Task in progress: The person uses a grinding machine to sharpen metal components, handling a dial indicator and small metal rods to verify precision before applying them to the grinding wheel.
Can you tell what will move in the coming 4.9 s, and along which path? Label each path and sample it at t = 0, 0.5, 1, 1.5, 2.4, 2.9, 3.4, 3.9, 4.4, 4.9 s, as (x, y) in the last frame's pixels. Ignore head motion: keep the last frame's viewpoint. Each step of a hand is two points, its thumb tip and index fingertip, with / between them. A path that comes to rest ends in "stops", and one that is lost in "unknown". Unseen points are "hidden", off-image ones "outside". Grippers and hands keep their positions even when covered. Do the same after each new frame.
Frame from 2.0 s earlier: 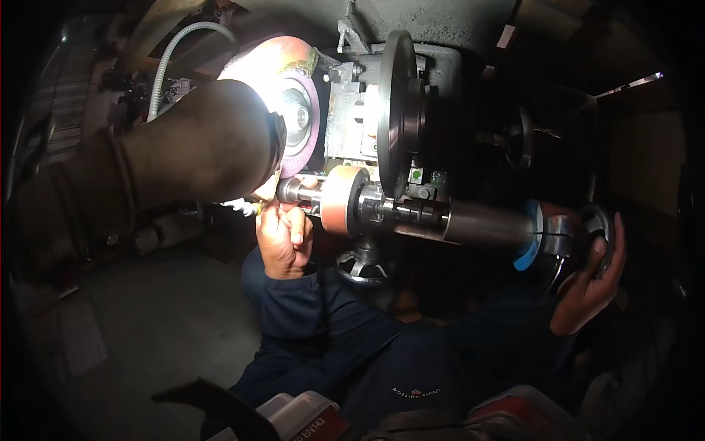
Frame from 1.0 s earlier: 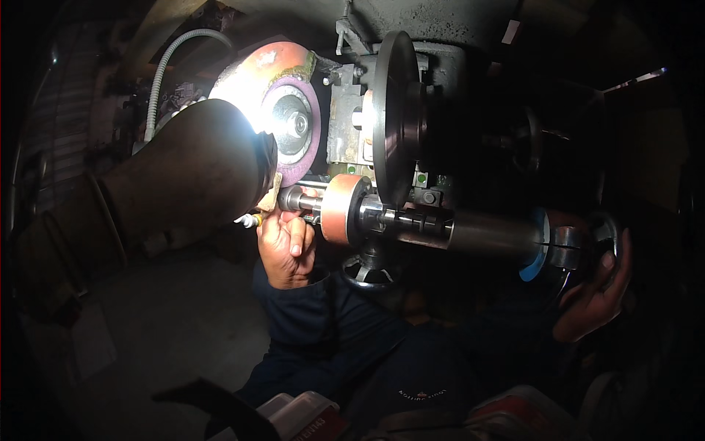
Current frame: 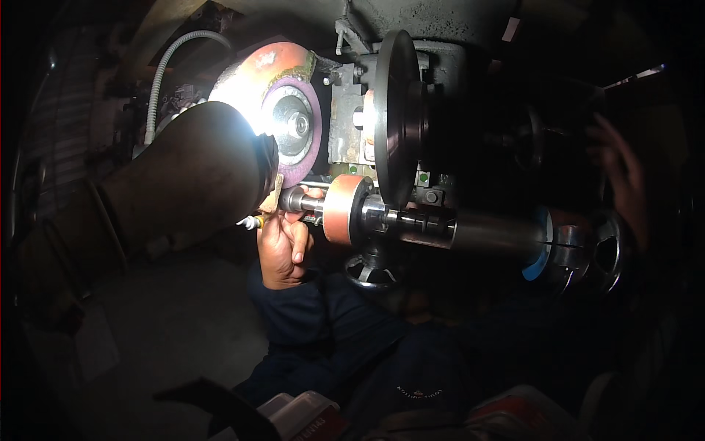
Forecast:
left hand: (270, 201)/(297, 191) (272, 199)/(296, 190) (273, 201)/(297, 195) (364, 279)/(355, 243) (383, 294)/(376, 237) (382, 294)/(376, 241) (381, 295)/(376, 246) (378, 296)/(374, 236) (384, 290)/(377, 245) (206, 217)/(211, 213)
right hand: (609, 145)/(597, 119) (543, 147)/(534, 142) (541, 144)/(537, 136) (557, 176)/(549, 167) (554, 172)/(544, 165) (543, 125)/(539, 123) (544, 185)/(544, 183) (548, 129)/(540, 118) (563, 125)/(557, 107) (612, 237)/(615, 228)

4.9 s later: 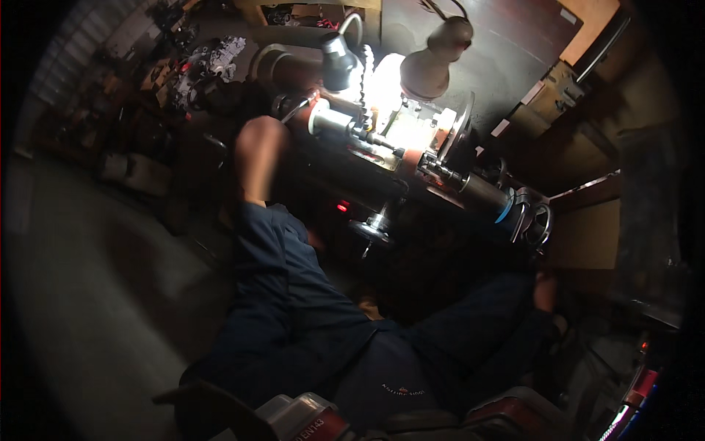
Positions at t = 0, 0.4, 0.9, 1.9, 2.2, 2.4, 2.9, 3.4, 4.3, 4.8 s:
dial indicator on magnetic stand: hidden hidden hidden (549, 343) (551, 337) (564, 348) (570, 308) (426, 279) (406, 141) (363, 103)
left hand: (275, 122)/(275, 125) (280, 93)/(291, 92) (277, 105)/(283, 108) (295, 221)/(281, 199) (346, 281)/(342, 253) (384, 305)/(383, 278) (500, 327)/(532, 275) (398, 273)/(396, 260) (340, 213)/(358, 163) (311, 147)/(316, 127)
right hand: (540, 269)/(542, 266) (528, 177)/(530, 181) (507, 220)/(514, 216) (545, 338)/(544, 351) (544, 330)/(547, 342) (560, 341)/(561, 352) (551, 276)/(554, 276) (401, 291)/(408, 280) (375, 161)/(381, 157) (342, 138)/(353, 125)

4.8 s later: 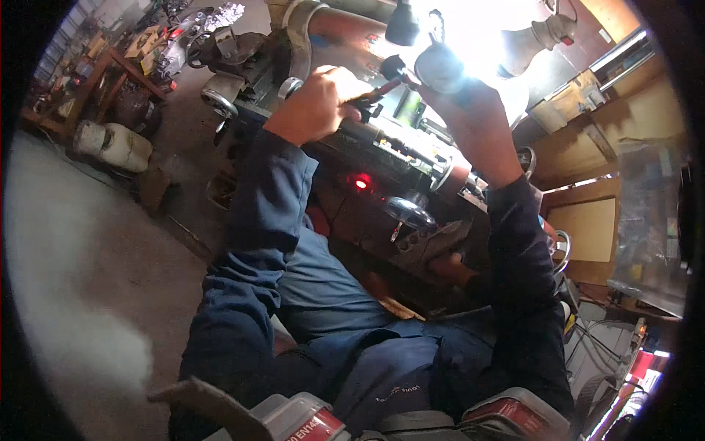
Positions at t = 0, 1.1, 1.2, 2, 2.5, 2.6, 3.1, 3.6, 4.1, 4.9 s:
dial indicator on magnetic stand: (438, 68) (457, 111) (456, 112) (447, 113) (453, 110) (454, 112) (444, 112) stops
left hand: (356, 109)/(366, 87) (366, 112)/(383, 102) (366, 111)/(383, 102) (353, 111)/(365, 72) (354, 119)/(370, 86) (356, 118)/(370, 84) (397, 74)/(397, 66) (416, 75)/(405, 66) (396, 76)/(394, 69) (410, 76)/(404, 72)
right hand: (424, 100)/(432, 89) (444, 124)/(443, 115) (444, 125)/(443, 116) (436, 129)/(438, 115) (441, 124)/(440, 115) (441, 123)/(440, 114) (437, 124)/(442, 114) (436, 121)/(436, 113) (438, 122)/(433, 116) (440, 122)/(434, 108)

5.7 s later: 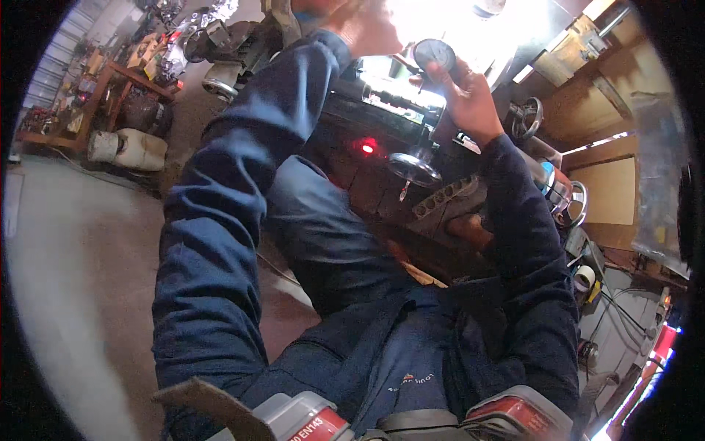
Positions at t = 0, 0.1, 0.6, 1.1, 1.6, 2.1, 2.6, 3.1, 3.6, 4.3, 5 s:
left hand: (401, 33)/(397, 22) (401, 33)/(394, 23) (402, 37)/(388, 29) (399, 36)/(390, 26) (388, 36)/(379, 30) (319, 29)/(310, 18) (304, 49)/(310, 45) (316, 46)/(315, 42) (260, 70)/(249, 70) (445, 245)/(436, 237) (429, 100)/(417, 78)
right hand: (433, 68)/(426, 55) (432, 66)/(424, 55) (430, 67)/(424, 59) (430, 66)/(420, 63) (429, 67)/(420, 64) (569, 129)/(568, 105) (577, 223)/(575, 218) (583, 212)/(579, 209) (557, 264)/(572, 256) (566, 315)/(571, 317) (578, 207)/(591, 191)

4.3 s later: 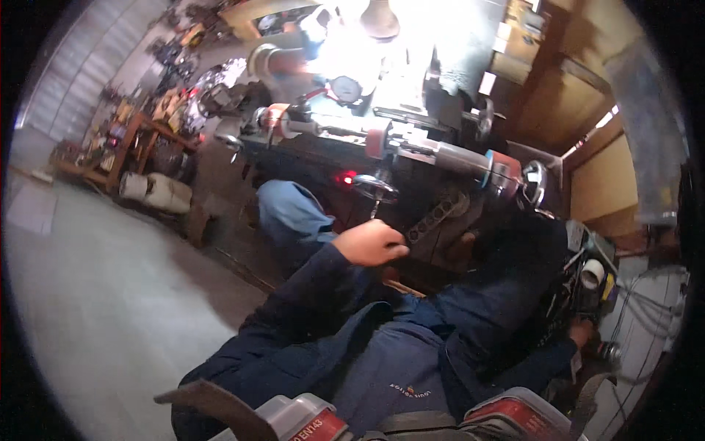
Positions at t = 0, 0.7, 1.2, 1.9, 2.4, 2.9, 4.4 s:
chrome spindle handwheel with crank: (534, 185) (533, 187) (538, 187) (507, 166) (507, 166) (507, 166) (540, 191)
metal camshaft with orange collar: (374, 141) (392, 150) (399, 153) (377, 149) (377, 149) (377, 149) (389, 154)
small blue and black tool: hidden (309, 122) (333, 139) (434, 165) (419, 115) (418, 113) hidden
left hand: (403, 251)/(398, 247) (329, 126)/(327, 113) (349, 148)/(343, 129) (416, 191)/(396, 168) (347, 140)/(358, 147) (354, 143)/(366, 149) (350, 142)/(356, 143)
right hand: (582, 316)/(590, 317) (533, 184)/(548, 164) (564, 155)/(556, 149) (429, 169)/(438, 148) (413, 112)/(421, 92) (413, 106)/(421, 88) (557, 213)/(556, 212)

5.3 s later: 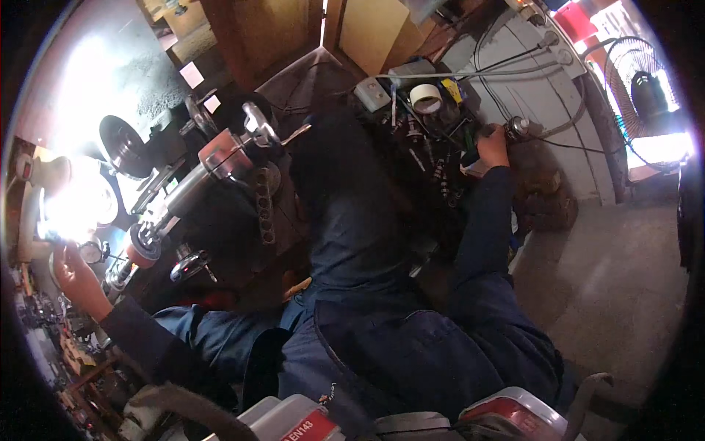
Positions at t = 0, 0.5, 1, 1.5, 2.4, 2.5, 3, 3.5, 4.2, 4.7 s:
chrome spindle handwheel with crank: (261, 125) (261, 125) (261, 125) (261, 125) (261, 125) (261, 125) (265, 120) (283, 114) (283, 111) (285, 107)
metal camshaft with orange collar: (142, 245) (142, 245) (142, 245) (142, 245) (142, 245) (142, 245) (167, 228) (164, 230) (141, 253) (143, 249)
thin bent metal rod: hidden hidden hidden hidden (252, 199) (231, 208) (107, 228) (118, 223) (124, 225) (110, 220)
left hand: (69, 244)/(65, 244) (67, 244)/(62, 238) (66, 246)/(62, 239) (100, 334)/(100, 334) (252, 245)/(232, 214) (240, 241)/(230, 223) (124, 230)/(119, 235) (133, 223)/(129, 230) (129, 227)/(129, 227) (125, 223)/(122, 227)
right hand: (479, 130)/(488, 119) (476, 151)/(476, 145) (453, 148)/(450, 143) (458, 150)/(464, 151) (271, 176)/(272, 174) (225, 211)/(222, 205) (259, 105)/(271, 95) (287, 130)/(305, 112) (244, 58)/(262, 36) (276, 108)/(290, 94)

